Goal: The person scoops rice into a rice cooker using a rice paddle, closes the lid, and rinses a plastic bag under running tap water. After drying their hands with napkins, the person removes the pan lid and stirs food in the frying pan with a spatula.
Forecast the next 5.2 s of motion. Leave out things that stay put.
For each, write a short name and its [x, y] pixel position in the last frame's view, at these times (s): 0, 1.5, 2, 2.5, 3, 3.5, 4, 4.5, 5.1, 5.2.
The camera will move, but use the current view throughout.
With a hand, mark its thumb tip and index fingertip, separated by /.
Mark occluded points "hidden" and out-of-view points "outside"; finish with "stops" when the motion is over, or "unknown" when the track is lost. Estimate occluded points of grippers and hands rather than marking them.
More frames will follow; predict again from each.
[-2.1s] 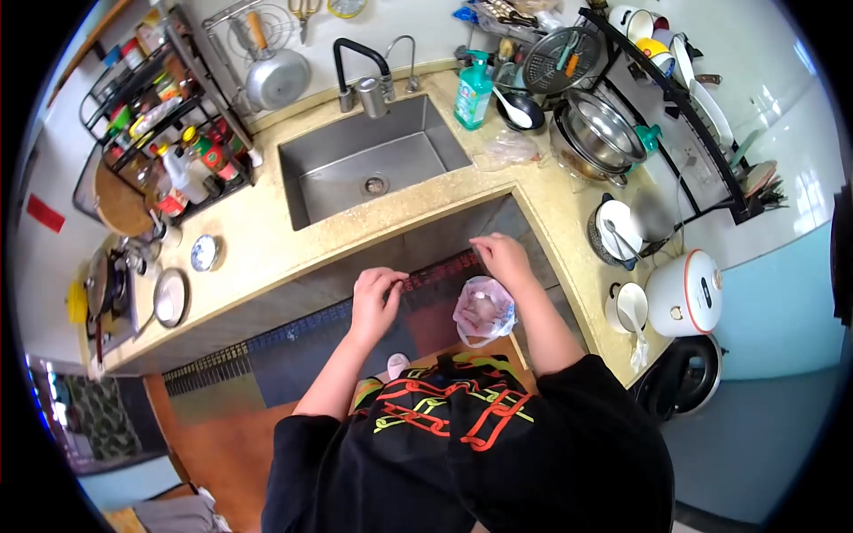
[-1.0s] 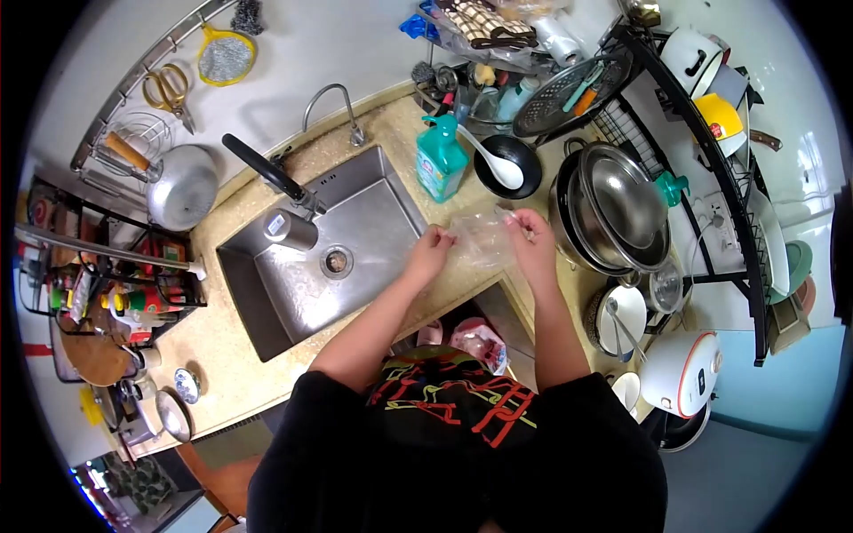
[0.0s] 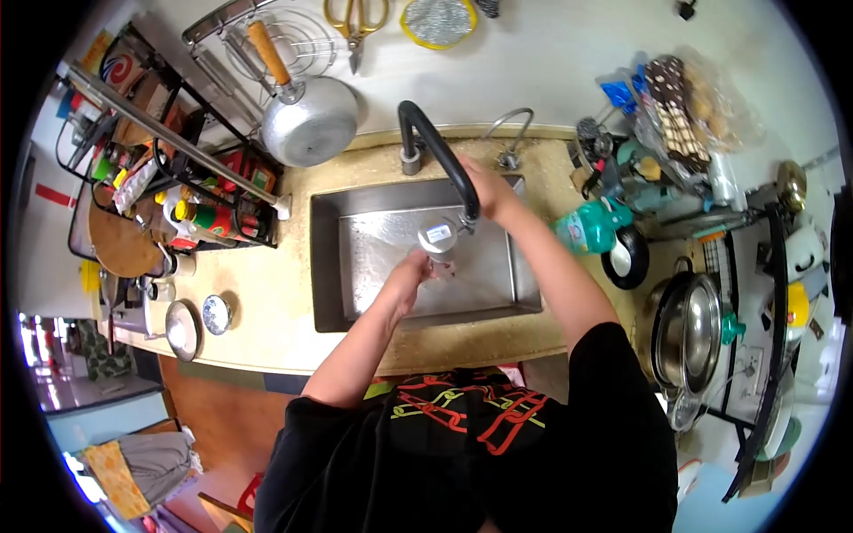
clear plastic bag: [439, 270] [446, 273] [436, 268] [441, 271] [441, 275] [438, 273] [441, 270] [432, 281] [417, 290] [409, 283]
left hand: [429, 252]/[442, 252] [436, 244]/[452, 246] [398, 245]/[400, 227] [403, 258]/[408, 233] [406, 261]/[410, 237] [411, 265]/[416, 243] [414, 265]/[419, 241] [436, 279]/[438, 260] [410, 270]/[415, 256] [402, 265]/[408, 252]
right hand: [464, 184]/[451, 163] [458, 251]/[455, 245] [486, 241]/[484, 233] [490, 245]/[488, 235] [486, 249]/[484, 237] [475, 256]/[472, 242] [474, 258]/[471, 245] [444, 285]/[436, 268] [485, 256]/[475, 248] [488, 209]/[481, 203]

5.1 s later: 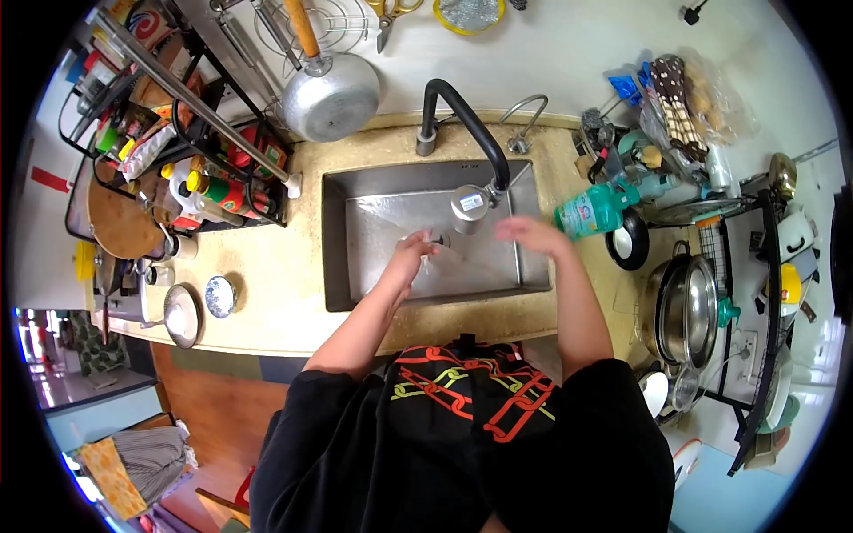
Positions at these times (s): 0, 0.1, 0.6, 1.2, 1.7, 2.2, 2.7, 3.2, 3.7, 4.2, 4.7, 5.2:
clear plastic bag: [435, 265] [428, 259] [387, 232] [432, 256] [447, 284] [443, 273] [437, 284] [506, 252] [513, 195] [501, 177] [505, 185] [505, 185]
left hand: [429, 245]/[432, 232] [422, 239]/[426, 229] [394, 231]/[402, 222] [419, 253]/[431, 245] [448, 271]/[466, 254] [423, 250]/[431, 232] [437, 273]/[436, 264] [503, 224]/[501, 218] [485, 219]/[481, 207] [439, 225]/[426, 213] [426, 232]/[415, 216] [390, 288]/[396, 259]
right hand: [501, 232]/[490, 225] [503, 189]/[495, 183] [459, 115]/[445, 109] [522, 193]/[519, 193] [463, 273]/[459, 268] [463, 266]/[463, 265] [463, 270]/[465, 268] [519, 225]/[515, 228] [540, 168]/[534, 157] [518, 151]/[527, 136] [511, 221]/[514, 206] [430, 285]/[416, 278]

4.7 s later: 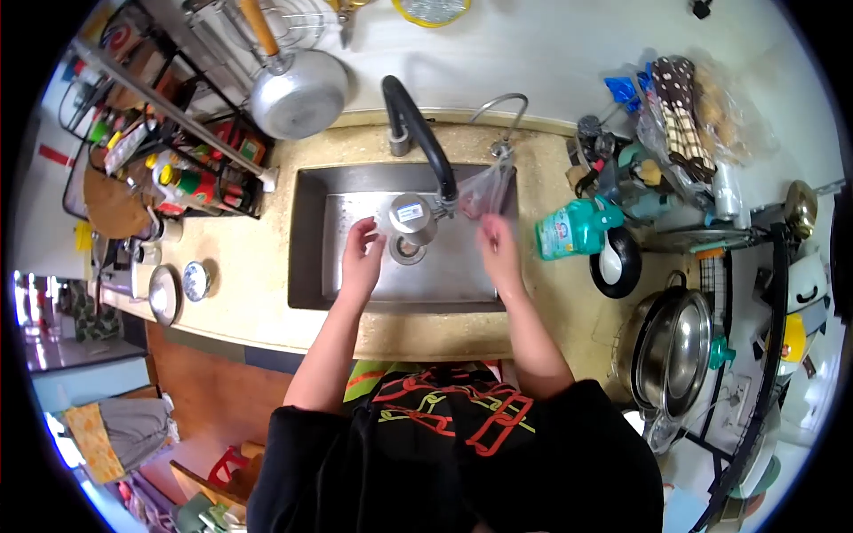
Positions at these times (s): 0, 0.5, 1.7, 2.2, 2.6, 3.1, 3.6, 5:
white paper napkin: hidden hidden hidden hidden hidden outside outside [106, 419]
left hand: [382, 238]/[373, 220] [344, 291]/[351, 263] outside outside outside outside outside [96, 406]/[90, 397]
right hand: [477, 232]/[485, 217] [372, 296]/[362, 286] [252, 522]/[253, 525] outside outside outside outside [84, 392]/[82, 398]

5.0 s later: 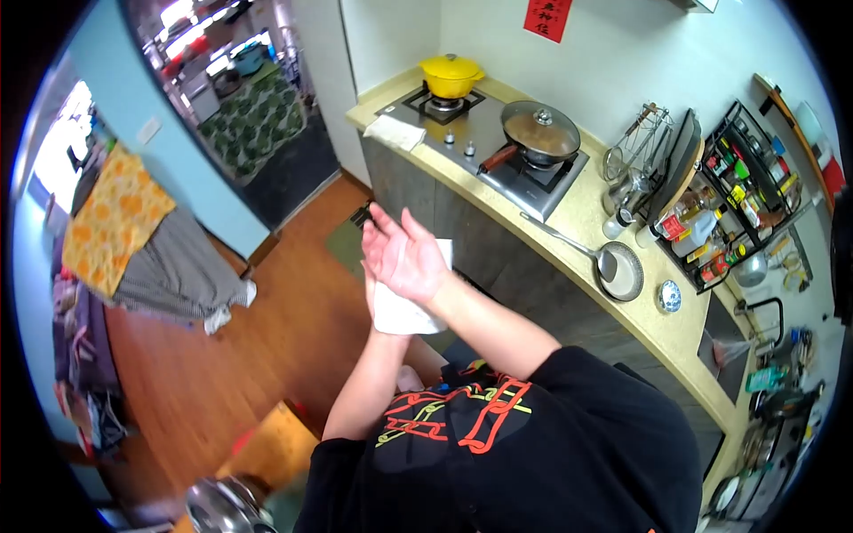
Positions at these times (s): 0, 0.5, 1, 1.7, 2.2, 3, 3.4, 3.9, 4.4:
white paper napkin: [404, 304] [386, 163] [421, 125] [468, 98] [408, 107] [493, 87] [448, 95] [470, 113] [461, 104]
left hand: [362, 252]/[383, 228] [376, 149]/[400, 142] [402, 104]/[408, 116] [450, 85]/[471, 102] [456, 142]/[474, 140] [457, 58]/[479, 66] [458, 85]/[479, 89] [470, 134]/[482, 128] [461, 109]/[472, 103]
right hand: [405, 209]/[374, 207] [406, 143]/[388, 137] [393, 118]/[400, 105] [490, 87]/[479, 84] [412, 93]/[422, 110] [509, 76]/[499, 73] [442, 82]/[462, 66] [457, 111]/[457, 113] [465, 104]/[463, 106]

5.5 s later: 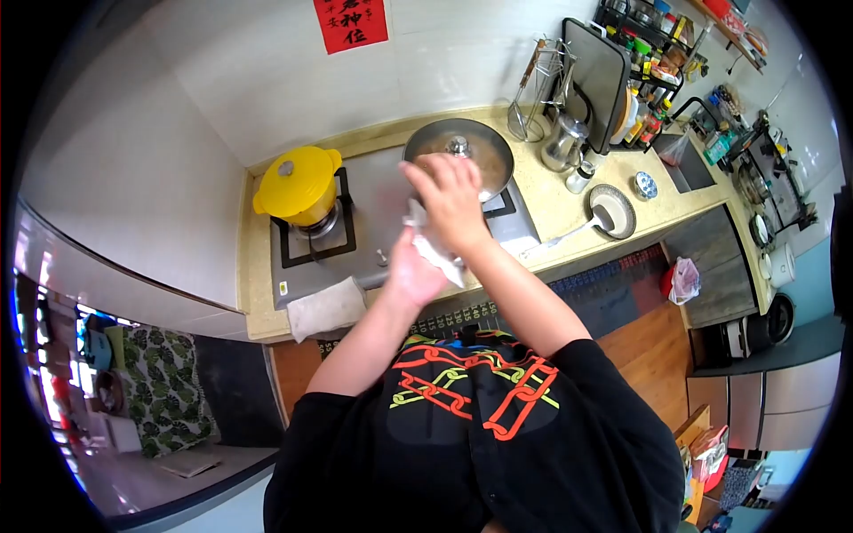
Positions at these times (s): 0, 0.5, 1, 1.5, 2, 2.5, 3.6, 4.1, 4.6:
white paper napkin: [433, 248] [478, 227] [449, 213] [416, 198] [416, 232] [416, 258] hidden hidden hidden
folded white cloth: [325, 309] [325, 309] [325, 309] [325, 309] [325, 309] [325, 309] [325, 309] [322, 309] [355, 280]
left hand: [417, 217]/[443, 204] [431, 209]/[470, 201] [388, 220]/[425, 214] [409, 214]/[432, 207] [431, 251]/[435, 237] [433, 305]/[424, 280] [304, 280]/[309, 278] [297, 319]/[289, 314] [311, 280]/[304, 277]
right hand: [421, 193]/[403, 168] [433, 154]/[406, 147] [375, 236]/[377, 224] [426, 197]/[403, 199] [372, 273]/[374, 272] [400, 230]/[393, 250] [373, 274]/[370, 267] [352, 290]/[358, 282] [405, 265]/[413, 258]

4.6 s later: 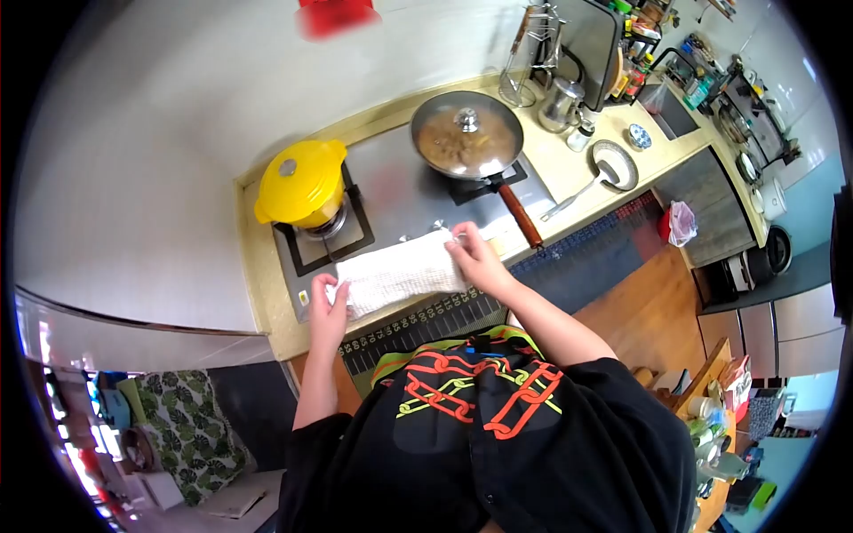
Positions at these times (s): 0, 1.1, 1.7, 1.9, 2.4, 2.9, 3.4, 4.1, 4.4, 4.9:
white paper napkin: hidden hidden hidden [440, 170] [433, 219] [465, 200] [609, 168] [668, 165] [665, 153] [655, 142]
folded white cloth: [399, 272] [544, 193] [486, 112] [475, 114] [451, 123] [514, 75] [650, 128] [686, 160] [679, 148] [667, 138]
glass pan lid: [467, 133] [467, 133] [467, 133] [467, 133] [459, 136] [498, 97] [634, 142] [676, 174] [669, 163] [660, 155]
left hand: [345, 282]/[335, 281] [511, 209]/[498, 200] [445, 134]/[438, 126] [446, 156]/[444, 148] [438, 202]/[437, 196] [472, 183]/[471, 178] [620, 165]/[622, 162] [672, 164]/[672, 162] [670, 152]/[669, 151] [659, 141]/[658, 140]
right hand: [447, 246]/[453, 238] [563, 178]/[557, 159] [518, 97]/[517, 82] [486, 115]/[482, 99] [456, 128]/[445, 108] [517, 82]/[502, 63] [651, 134]/[647, 114] [685, 167]/[685, 156] [677, 155]/[678, 147] [667, 147]/[666, 137]

